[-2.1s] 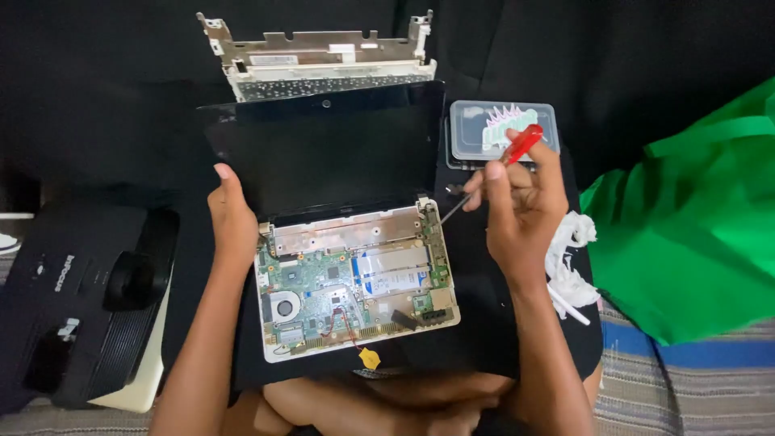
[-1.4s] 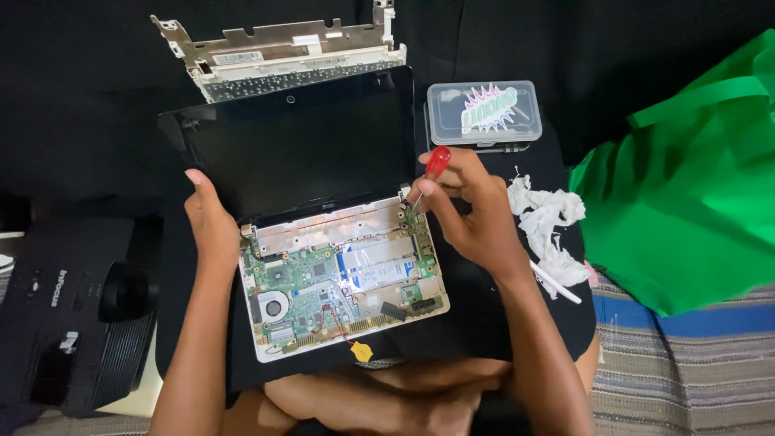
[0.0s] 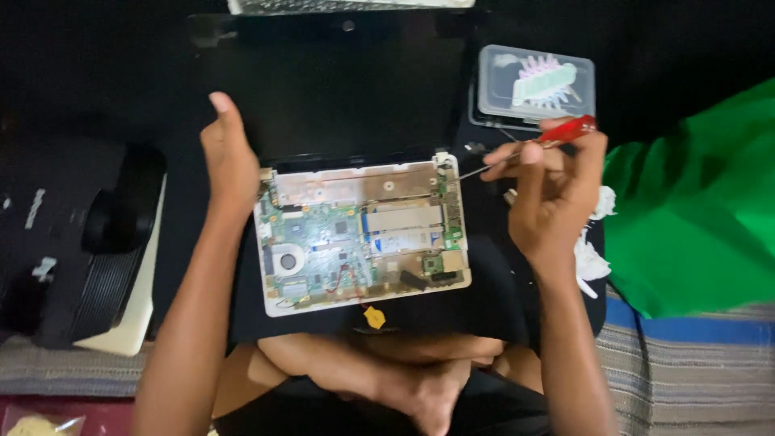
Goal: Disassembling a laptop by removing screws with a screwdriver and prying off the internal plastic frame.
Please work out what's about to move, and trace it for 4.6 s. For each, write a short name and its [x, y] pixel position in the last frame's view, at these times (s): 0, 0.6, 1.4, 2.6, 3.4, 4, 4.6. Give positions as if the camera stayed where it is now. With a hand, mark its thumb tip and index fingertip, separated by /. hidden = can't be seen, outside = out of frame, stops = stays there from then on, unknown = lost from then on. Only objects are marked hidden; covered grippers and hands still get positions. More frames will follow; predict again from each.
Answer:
red-handled screwdriver: [539, 144] [281, 130] [264, 120] [216, 150] [216, 156] [216, 160] [217, 164]
left hand: [220, 98]/[241, 146] [214, 90]/[233, 138] [214, 92]/[252, 130] [209, 167]/[216, 114] [201, 156]/[205, 98] [186, 137]/[202, 149] [208, 123]/[179, 138]
right hand: [535, 146]/[545, 140] [274, 123]/[280, 115] [250, 125]/[256, 118] [232, 178]/[237, 167] [218, 182]/[213, 169] [208, 182]/[220, 183] [202, 177]/[227, 171]

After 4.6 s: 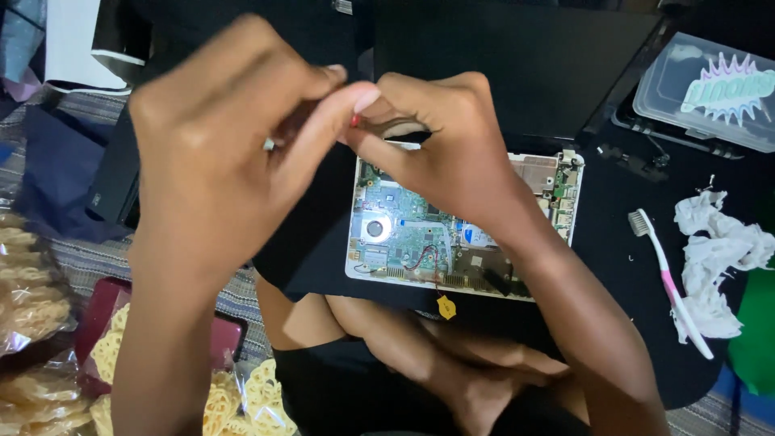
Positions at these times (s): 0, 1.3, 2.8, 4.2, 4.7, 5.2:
red-handled screwdriver: [356, 124] [342, 120] [724, 128] [619, 272] stops
opened laptop with exposed motherboard: [472, 151] [472, 151] [470, 143] [341, 183] [349, 182] [356, 183]
white laptop keyboard: hidden hidden hidden [504, 7] [507, 64] [549, 118]
left hand: [365, 79]/[333, 90] [398, 90]/outside [368, 73]/[351, 118] [196, 149]/[240, 154] [215, 141]/[238, 116] [227, 148]/[237, 195]
right hand: [334, 133]/[360, 133] [346, 123]/[364, 141] [713, 137]/[688, 181] [598, 12]/outside [555, 131]/[564, 93] outside

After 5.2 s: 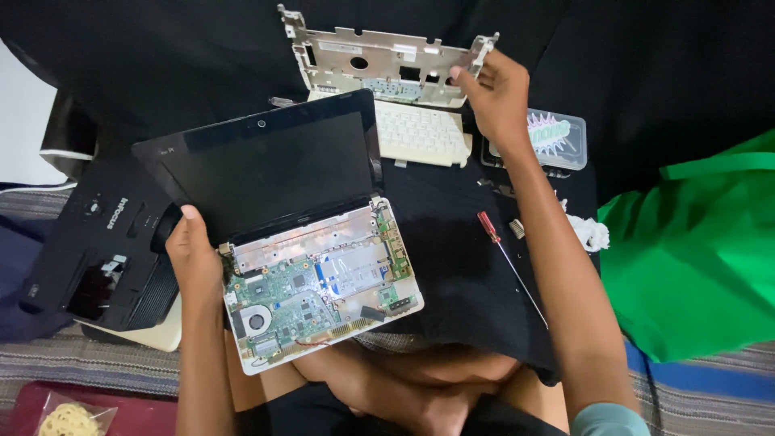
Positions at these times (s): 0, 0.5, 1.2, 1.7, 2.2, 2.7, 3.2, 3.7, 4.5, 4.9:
opened laptop with exposed motherboard: [299, 230] [315, 229] [325, 231] [328, 220] stops
white plastic palmrest frame: [387, 67] [549, 35] [534, 193] [393, 407] [315, 296] [250, 352] [336, 407] [184, 366] [311, 288] [301, 296]
left hand: [187, 209]/[195, 249] [209, 200]/[242, 199] [229, 207]/[208, 189] [289, 378]/[304, 345] [228, 303]/[237, 321] outside/[397, 409] [267, 415]/[293, 421] [109, 422]/outside [241, 297]/[252, 320] [237, 299]/[233, 322]
right hand: [455, 68]/[454, 71] [652, 31]/[666, 21] [626, 206]/[643, 182] outside [419, 249]/[419, 219] [420, 380]/[402, 375] [429, 364]/[423, 377] [405, 235]/[394, 219] [408, 206]/[407, 205] [411, 203]/[403, 193]

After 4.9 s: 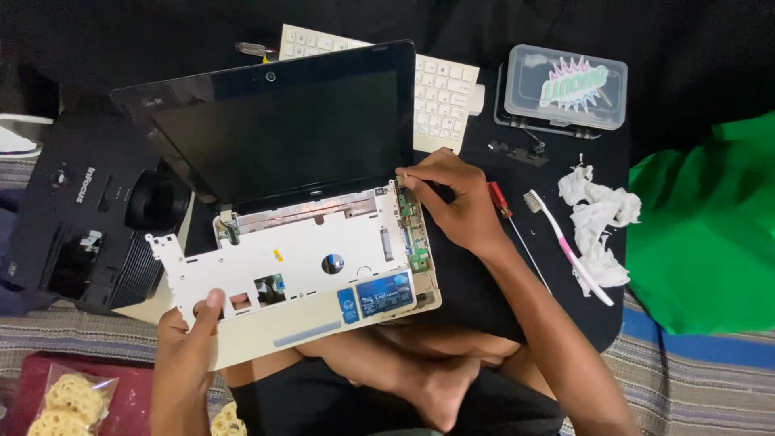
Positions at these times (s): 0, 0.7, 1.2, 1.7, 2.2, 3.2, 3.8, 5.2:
white plastic palmrest frame: [291, 281] [295, 279] [258, 272] outside [2, 339] [291, 293] [291, 286] [298, 261]
left hand: [218, 290]/[216, 314] [224, 287]/[233, 296] [186, 289]/[199, 269] [161, 311]/[206, 283] [198, 312]/[226, 302] [179, 287]/[196, 300] [204, 302]/[208, 309] [327, 330]/[293, 228]
right hand: [407, 183]/[397, 172] [411, 203]/[401, 192] [407, 204]/[404, 197] [402, 208]/[396, 201] [400, 204]/[392, 199] [409, 202]/[401, 198] [406, 213]/[403, 210] [425, 210]/[411, 207]

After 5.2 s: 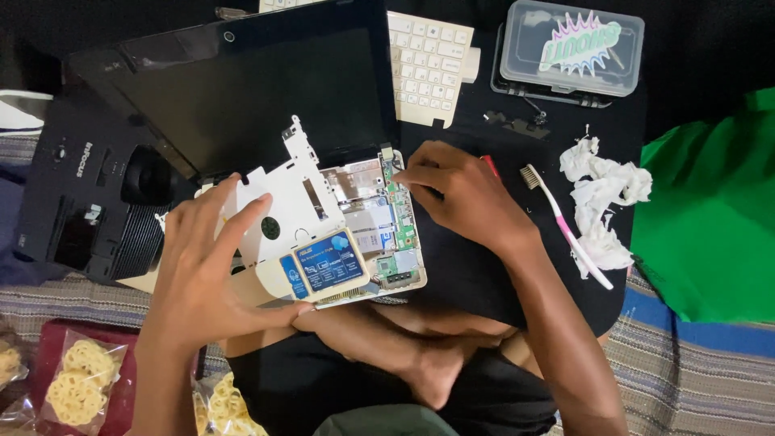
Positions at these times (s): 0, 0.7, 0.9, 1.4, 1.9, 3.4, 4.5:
white plastic palmrest frame: [269, 233] [275, 245] [277, 242] [275, 242] [274, 244] [285, 237] [285, 237]
left hand: [303, 304]/[264, 199] [320, 310]/[303, 213] [322, 307]/[306, 215] [323, 310]/[308, 214] [323, 310]/[306, 214] [381, 164]/[385, 157] [382, 187]/[390, 187]
right hand: [408, 183]/[393, 180] [403, 187]/[393, 179] [414, 177]/[403, 171] [419, 173]/[417, 174] [408, 182]/[401, 185] [390, 175]/[381, 170] [410, 154]/[423, 151]

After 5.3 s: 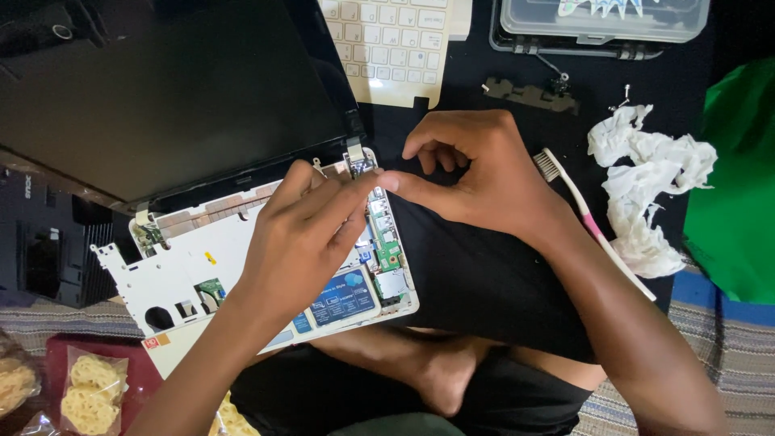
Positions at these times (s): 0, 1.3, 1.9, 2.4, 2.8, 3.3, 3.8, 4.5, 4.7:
white plastic palmrest frame: [232, 286] [232, 286] [214, 309] [249, 282] [250, 289] [250, 287] [229, 306] [223, 258] [225, 258]
yellow wired coin battery: hidden hidden hidden hidden hidden [283, 358] [286, 373] [290, 394] [317, 395]
left hand: [362, 196]/[381, 170] [306, 256]/[288, 194] [157, 331]/[74, 287] [203, 295]/[110, 253] [187, 304]/[114, 255] [160, 364]/[161, 334] [140, 366]/[135, 334] [105, 343]/[103, 311] [108, 341]/[106, 309]
right hand: [381, 182]/[406, 164] [402, 200]/[388, 186] [337, 309]/[353, 268] [389, 277]/[401, 240] [391, 287]/[396, 252] [400, 281]/[395, 257] [397, 288]/[392, 260] [313, 362]/[312, 358] [334, 365]/[320, 353]

